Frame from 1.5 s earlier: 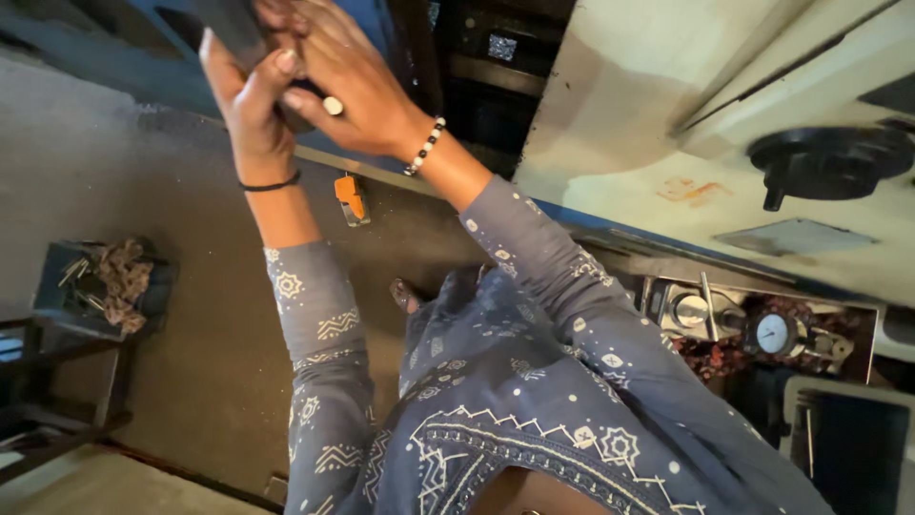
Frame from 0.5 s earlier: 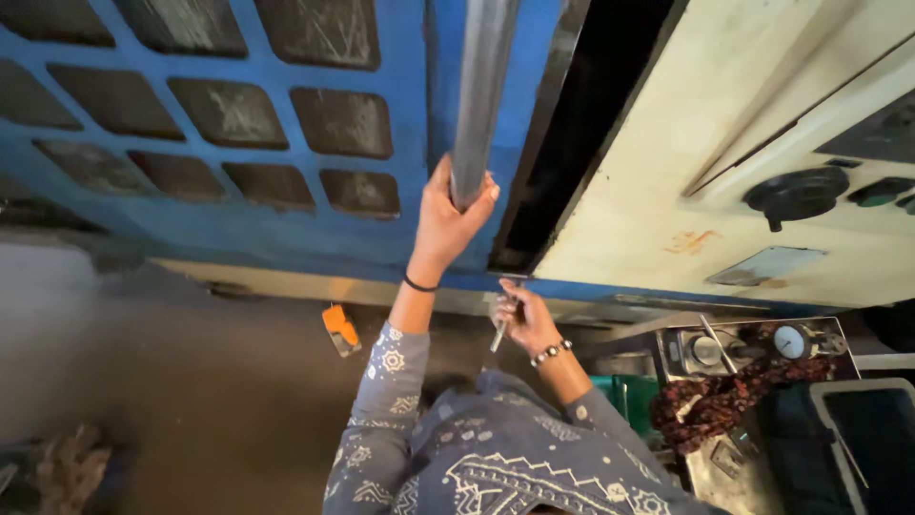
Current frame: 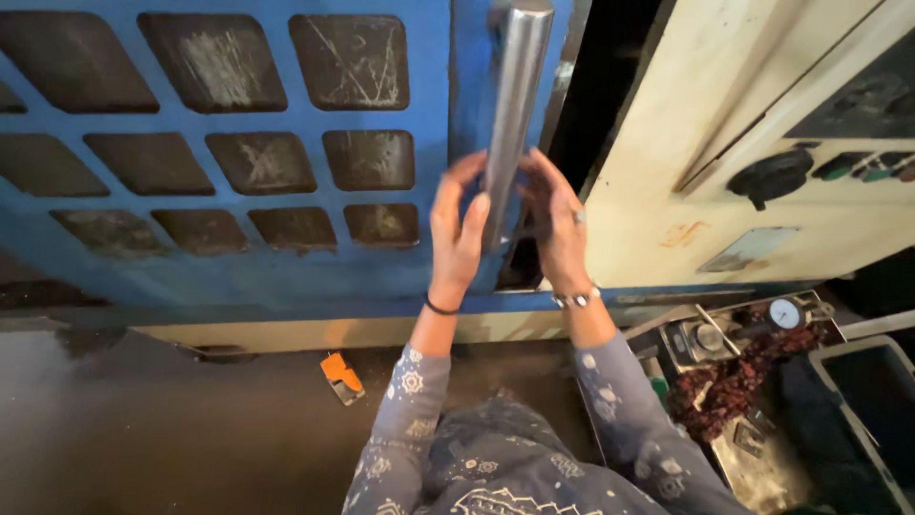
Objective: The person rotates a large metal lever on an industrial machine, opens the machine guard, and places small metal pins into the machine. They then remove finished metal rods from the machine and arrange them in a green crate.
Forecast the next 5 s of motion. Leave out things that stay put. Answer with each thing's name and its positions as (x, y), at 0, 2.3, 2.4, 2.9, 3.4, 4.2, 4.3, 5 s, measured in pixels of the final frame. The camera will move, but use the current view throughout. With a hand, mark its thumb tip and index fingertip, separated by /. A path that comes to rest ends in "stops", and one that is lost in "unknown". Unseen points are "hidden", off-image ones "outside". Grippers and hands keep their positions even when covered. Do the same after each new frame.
blue sliding machine guard with steel handle: (307, 157) (524, 261) (529, 257) (534, 220) (517, 213) (493, 180) (480, 189) (358, 210)
small steel pin: (575, 217) (592, 251) (594, 250) (590, 251) (577, 254) (564, 230) (561, 227) (500, 239)
left hand: (487, 193)/(485, 159) (628, 136)/(624, 158) (637, 140)/(629, 161) (590, 157)/(583, 144) (568, 166)/(562, 155) (572, 144)/(562, 141) (568, 142)/(558, 137) (509, 153)/(487, 135)
right hand: (559, 193)/(530, 166) (590, 192)/(553, 174) (591, 195)/(557, 176) (578, 207)/(558, 188) (562, 217)/(545, 196) (552, 219)/(534, 183) (551, 215)/(525, 180) (493, 176)/(460, 168)

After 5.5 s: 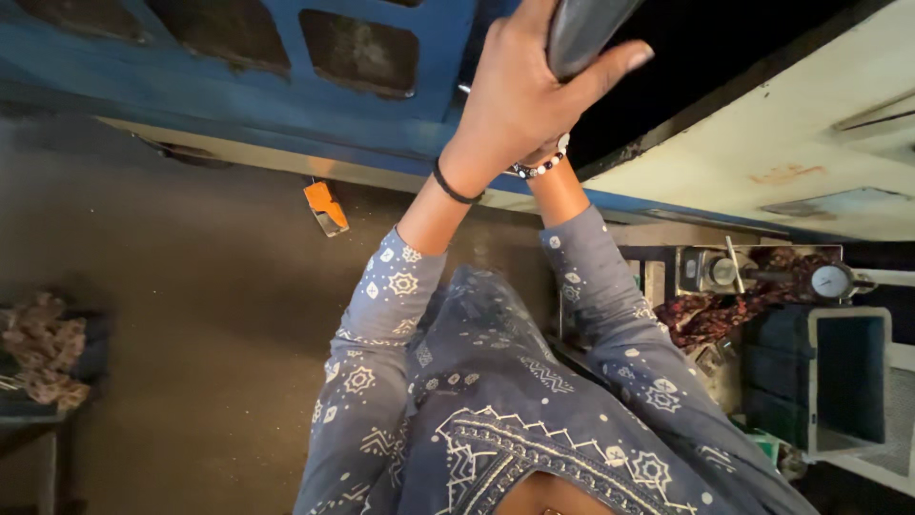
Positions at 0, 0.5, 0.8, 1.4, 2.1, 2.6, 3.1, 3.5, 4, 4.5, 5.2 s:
blue sliding machine guard with steel handle: (300, 64) outside outside outside outside outside outside outside outside outside (136, 28)
small steel pin: (466, 90) (472, 99) (468, 77) (556, 150) (554, 167) (557, 172) (514, 127) (506, 123) outside outside outside
left hand: (637, 56)/outside (620, 53)/outside (596, 58)/outside (542, 92)/(524, 68) (486, 92)/(467, 91) (384, 76)/(356, 63) (356, 47)/(339, 54) (346, 70)/(314, 39) (248, 33)/(210, 22) (243, 48)/(215, 56) (213, 111)/(167, 99)
right hand: (544, 56)/(490, 35) (583, 69)/(544, 38) (591, 79)/(554, 50) (621, 97)/(618, 87) (588, 121)/(575, 120) (576, 115)/(572, 118) (514, 106)/(515, 109) (521, 79)/(516, 79) outside outside outside

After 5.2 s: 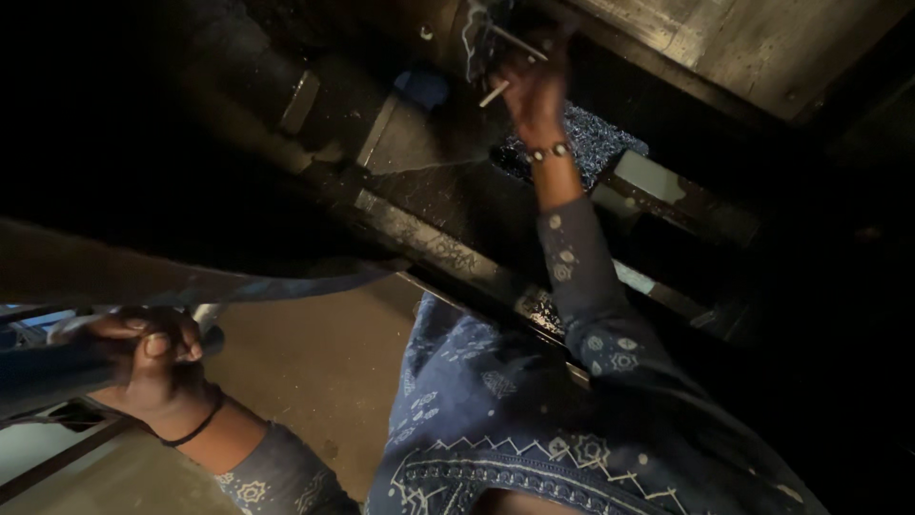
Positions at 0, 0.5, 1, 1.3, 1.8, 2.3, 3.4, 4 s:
blue sliding machine guard with steel handle: (114, 257) (132, 295) (127, 307) (128, 302) (118, 278) (124, 273) (109, 188) (106, 174)
machined steel rod: (496, 93) (512, 101) (516, 119) (515, 121) (517, 118) (512, 119) (514, 102) (545, 134)
left hand: (159, 335)/(118, 327) (136, 349)/(108, 338) (141, 364)/(112, 352) (157, 359)/(125, 346) (164, 350)/(134, 345) (167, 342)/(130, 336) (184, 320)/(124, 314) (174, 298)/(146, 305)
right hand: (574, 25)/(531, 9) (475, 99)/(544, 48) (478, 139)/(538, 57) (476, 140)/(538, 57) (479, 141)/(535, 56) (475, 139)/(533, 56) (502, 98)/(541, 48) (552, 100)/(534, 70)

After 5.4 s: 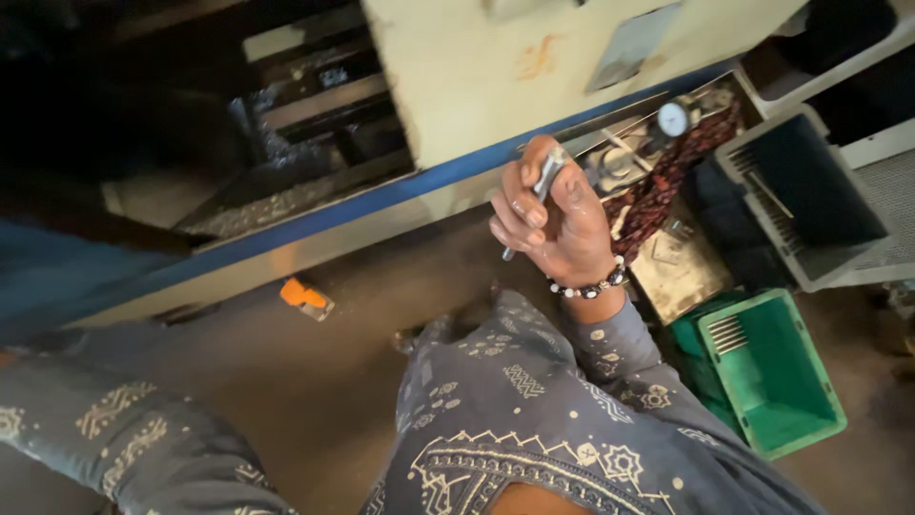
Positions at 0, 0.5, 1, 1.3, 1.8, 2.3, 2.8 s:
blue sliding machine guard with steel handle: hidden (155, 212) (261, 122) (370, 164) stops
machined steel rod: (535, 197) outside (630, 57) (586, 176) (613, 199) (650, 208) (661, 208)
right hand: (575, 175)/(535, 183) outside (630, 84)/outside (591, 202)/(586, 100) (629, 212)/(630, 175) (655, 198)/(684, 185) (677, 225)/(687, 191)

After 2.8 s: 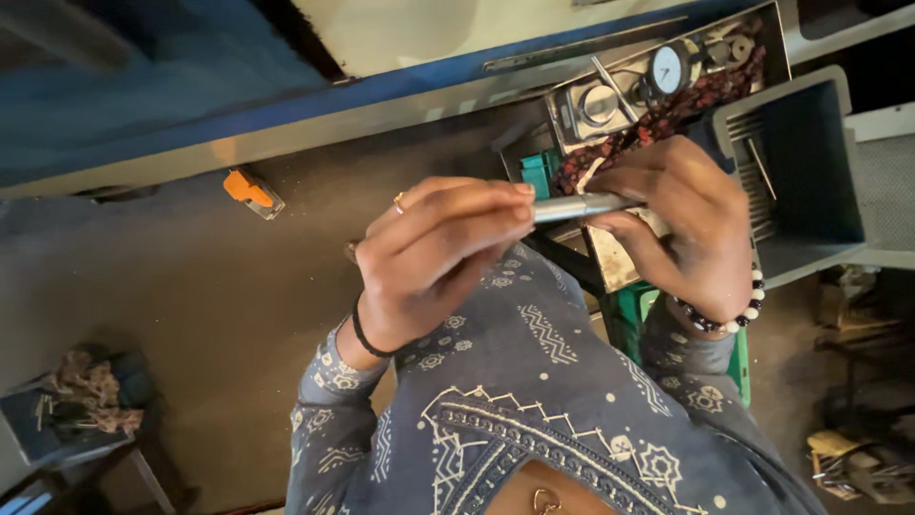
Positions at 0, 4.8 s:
machined steel rod: (569, 207) (642, 162)
left hand: (520, 228)/(520, 211) (476, 224)/(476, 211)
right hand: (595, 221)/(615, 182) (617, 148)/(632, 135)

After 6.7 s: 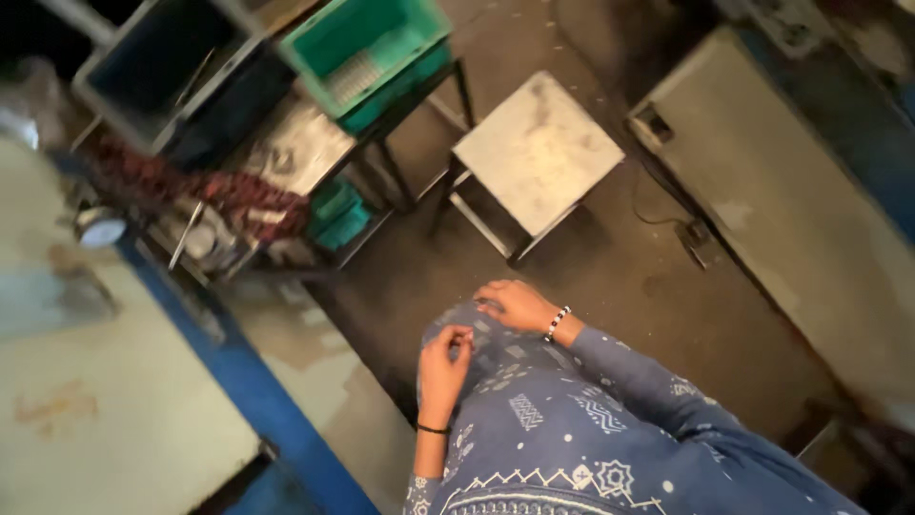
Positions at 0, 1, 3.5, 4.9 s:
rusty blue sliding machine guard: (865, 72) (865, 72) outside outside
left hand: (468, 336)/(466, 334) (836, 460)/(840, 456) outside outside
right hand: (481, 312)/(478, 300) (832, 482)/(830, 471) outside outside

